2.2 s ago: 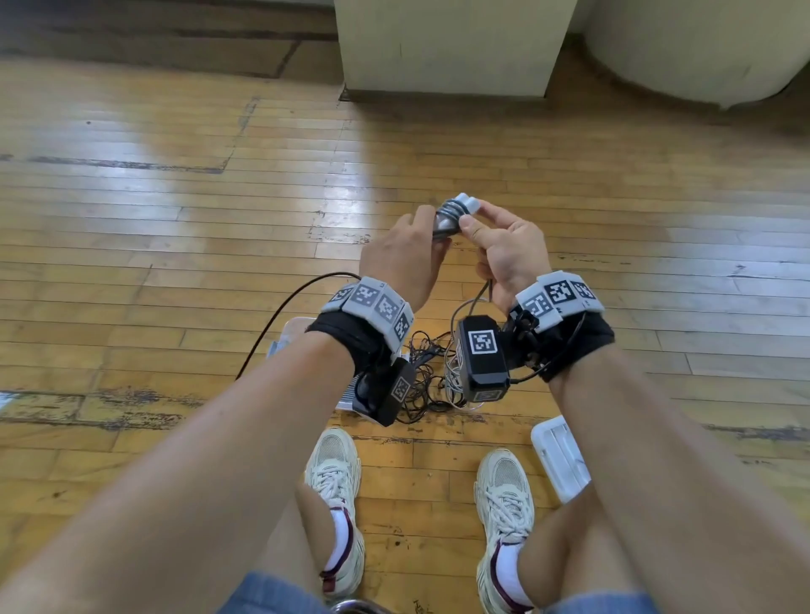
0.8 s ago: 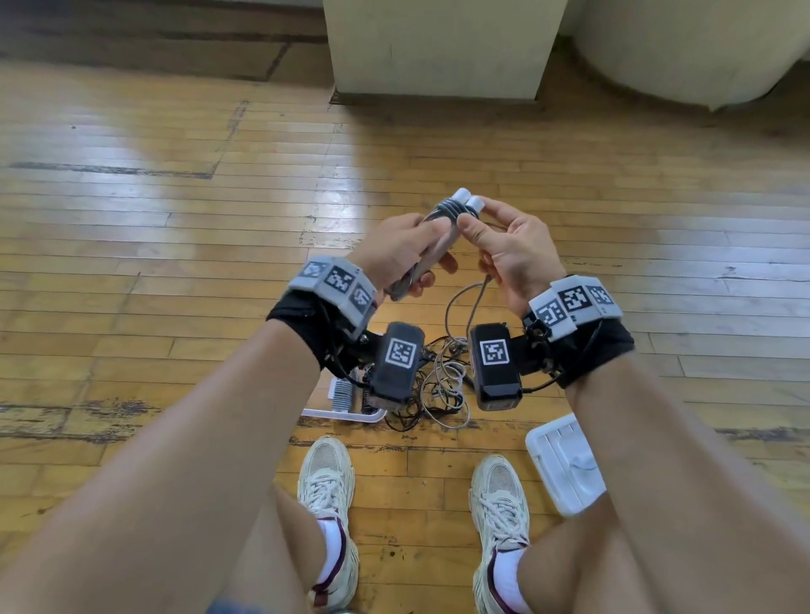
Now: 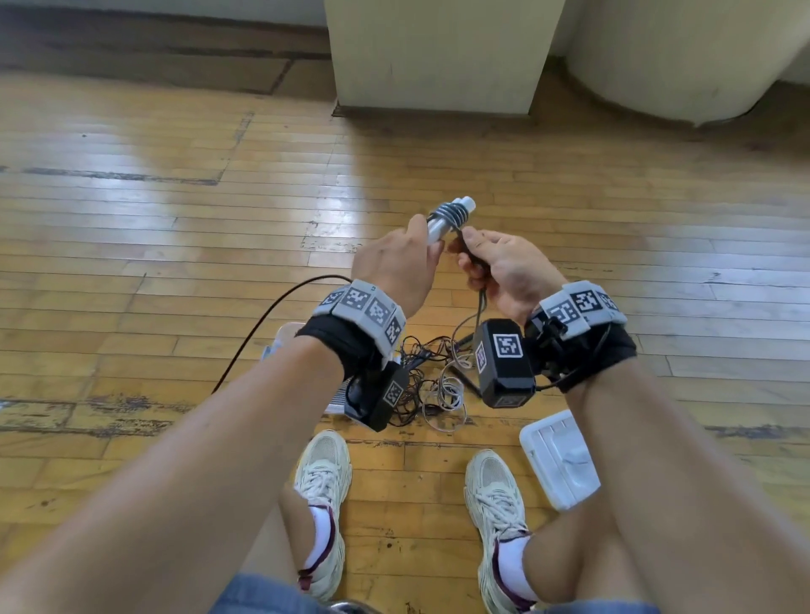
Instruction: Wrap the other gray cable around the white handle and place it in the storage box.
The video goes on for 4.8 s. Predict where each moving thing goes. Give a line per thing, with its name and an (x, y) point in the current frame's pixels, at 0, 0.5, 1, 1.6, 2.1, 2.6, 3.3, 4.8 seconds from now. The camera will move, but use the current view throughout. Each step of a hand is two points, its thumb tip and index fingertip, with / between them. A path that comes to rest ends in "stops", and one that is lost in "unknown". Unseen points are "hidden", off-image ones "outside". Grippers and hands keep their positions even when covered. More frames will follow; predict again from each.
white-handled jump rope with gray cable: (443, 222) (454, 217) (455, 227) (453, 225) (425, 235) (427, 219) (433, 227) (423, 229)
left hand: (436, 232)/(422, 234) (446, 224)/(445, 246) (448, 222)/(463, 243) (439, 249)/(437, 224) (421, 245)/(407, 239) (420, 231)/(424, 239) (441, 247)/(424, 246) (418, 247)/(411, 223)
right hand: (466, 233)/(452, 249) (465, 226)/(455, 252) (472, 216)/(461, 220) (455, 219)/(450, 237) (446, 240)/(432, 262) (435, 229)/(435, 243) (439, 230)/(447, 227) (422, 239)/(422, 268)

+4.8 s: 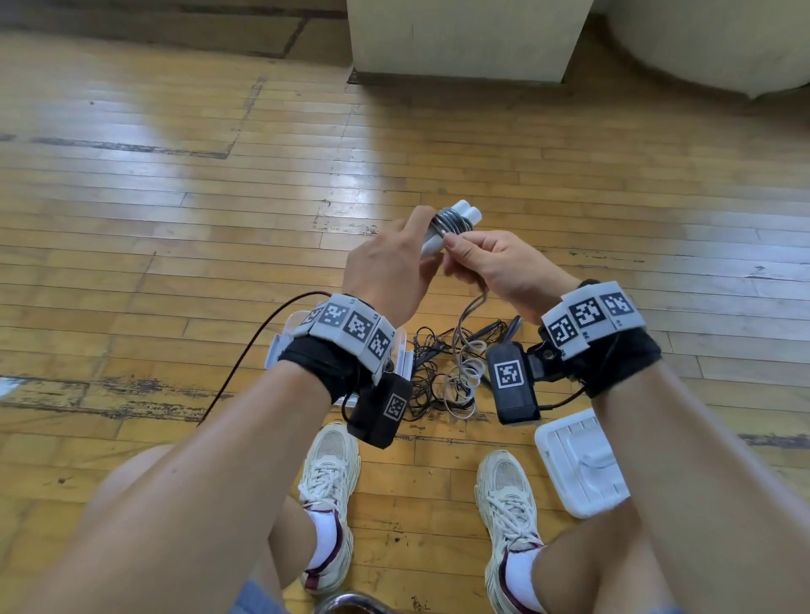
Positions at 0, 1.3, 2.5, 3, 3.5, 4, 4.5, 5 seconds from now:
white-handled jump rope with gray cable: (445, 228) (449, 222) (437, 211) (445, 215) (451, 222) (437, 210) (448, 206) (456, 214)
left hand: (439, 248)/(433, 219) (435, 218)/(449, 242) (428, 212)/(415, 249) (426, 205)/(453, 245) (445, 257)/(426, 226) (432, 221)/(404, 226) (432, 210)/(437, 252) (439, 214)/(455, 249)
right hand: (444, 239)/(443, 273) (454, 217)/(461, 206) (451, 231)/(445, 242) (455, 211)/(460, 205) (453, 214)/(472, 219) (454, 223)/(452, 238) (454, 220)/(454, 232) (463, 213)/(466, 210)

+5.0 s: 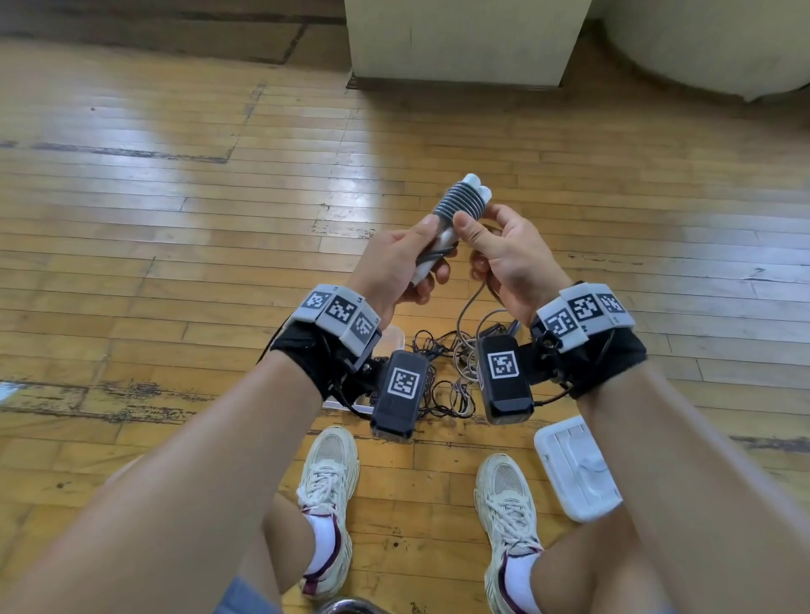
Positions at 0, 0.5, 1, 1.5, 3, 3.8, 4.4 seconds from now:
white-handled jump rope with gray cable: (452, 218) (453, 221) (441, 220) (441, 212) (434, 225) (446, 217) (456, 219)
left hand: (434, 217)/(451, 253) (445, 259)/(425, 236) (433, 241)/(413, 234) (425, 221)/(425, 250) (427, 236)/(407, 234) (425, 212)/(445, 256) (431, 249)/(416, 234)
right hand: (459, 217)/(461, 213) (450, 214)/(467, 222) (456, 239)/(444, 254) (449, 230)/(449, 251) (443, 247)/(435, 261) (445, 224)/(446, 223) (445, 228)/(452, 237)

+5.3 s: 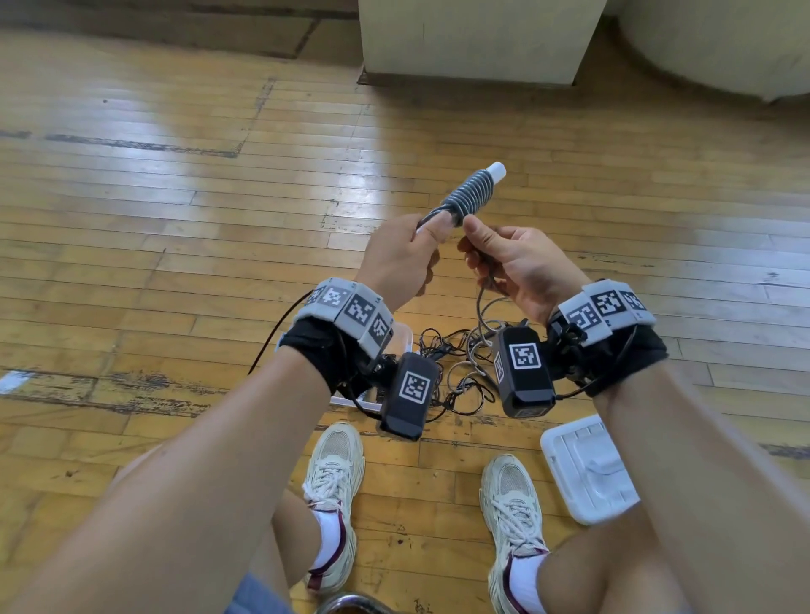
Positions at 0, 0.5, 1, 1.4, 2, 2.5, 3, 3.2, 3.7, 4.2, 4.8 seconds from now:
white-handled jump rope with gray cable: (463, 201) (445, 193) (452, 194) (462, 196) (468, 203) (466, 212) (454, 202) (458, 201) (468, 201) (479, 201) (466, 201)
left hand: (440, 213)/(440, 247) (423, 195)/(439, 230) (428, 200)/(443, 241) (436, 202)/(451, 239) (442, 204)/(467, 249) (459, 239)/(426, 240) (437, 223)/(419, 235) (438, 213)/(435, 234) (438, 205)/(458, 232) (449, 238)/(431, 236) (432, 215)/(443, 252)
right hand: (465, 222)/(462, 251) (463, 228)/(448, 244) (465, 232)/(476, 230) (469, 217)/(455, 242) (472, 210)/(482, 192) (458, 214)/(481, 209) (460, 227)/(449, 245) (459, 225)/(453, 247) (463, 213)/(458, 225) (463, 210)/(471, 218) (459, 218)/(462, 246)

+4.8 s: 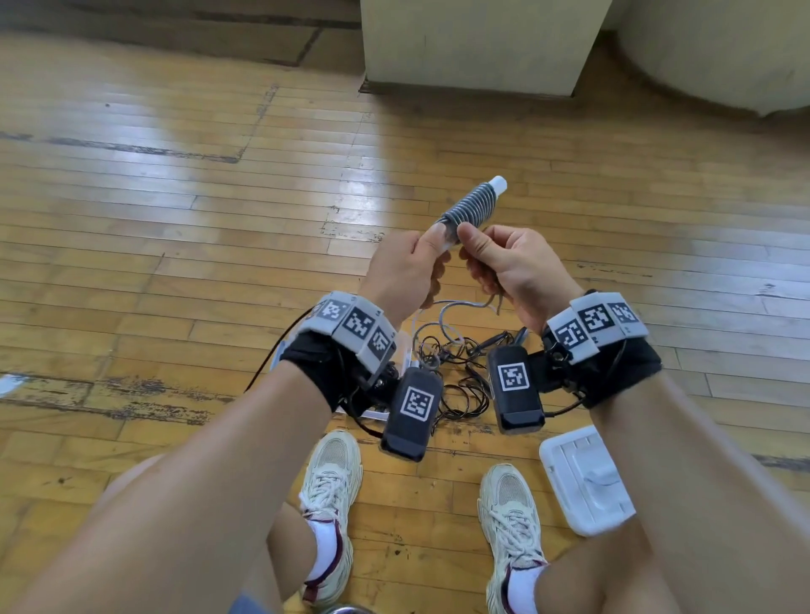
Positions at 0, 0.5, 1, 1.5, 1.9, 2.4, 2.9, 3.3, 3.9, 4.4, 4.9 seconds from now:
white-handled jump rope with gray cable: (468, 211) (463, 205) (455, 218) (458, 213) (470, 213) (466, 221) (462, 217) (468, 213) (459, 250) (446, 244) (446, 249)
left hand: (434, 226)/(445, 262) (433, 215)/(460, 252) (441, 261)/(420, 250) (432, 231)/(445, 262) (440, 231)/(459, 264) (448, 256)/(427, 250) (444, 242)/(449, 266) (443, 232)/(464, 258) (428, 271)/(432, 211) (446, 272)/(431, 255) (445, 268)/(456, 221)
right hand: (462, 229)/(464, 256) (472, 227)/(465, 223) (451, 239)/(461, 234) (453, 240)/(456, 258) (468, 229)/(472, 228) (452, 235)/(474, 230) (459, 240)/(457, 253) (461, 233)/(468, 243) (463, 252)/(458, 242) (473, 236)/(448, 243) (465, 245)/(457, 258)

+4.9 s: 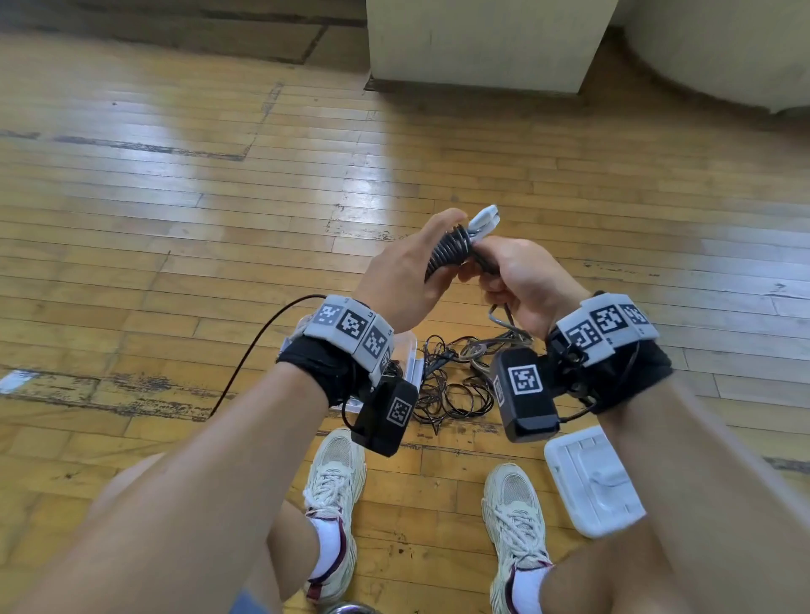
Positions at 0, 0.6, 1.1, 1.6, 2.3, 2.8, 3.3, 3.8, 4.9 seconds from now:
white-handled jump rope with gray cable: (452, 247) (446, 253) (458, 269) (451, 270) (455, 262) (451, 271) (458, 276) (440, 256) (454, 263)
left hand: (451, 266)/(462, 219) (448, 267)/(442, 238) (458, 284)/(454, 257) (455, 279)/(466, 256) (469, 287)/(459, 239) (450, 297)/(442, 259) (462, 261)/(467, 258) (460, 272)/(449, 234) (466, 284)/(467, 230)
right hand: (471, 243)/(463, 256) (466, 259)/(454, 276) (464, 252)/(473, 275) (464, 256)/(460, 274) (471, 246)/(467, 277) (474, 274)/(460, 281) (469, 238)/(471, 270) (464, 264)/(452, 277) (467, 238)/(486, 264)

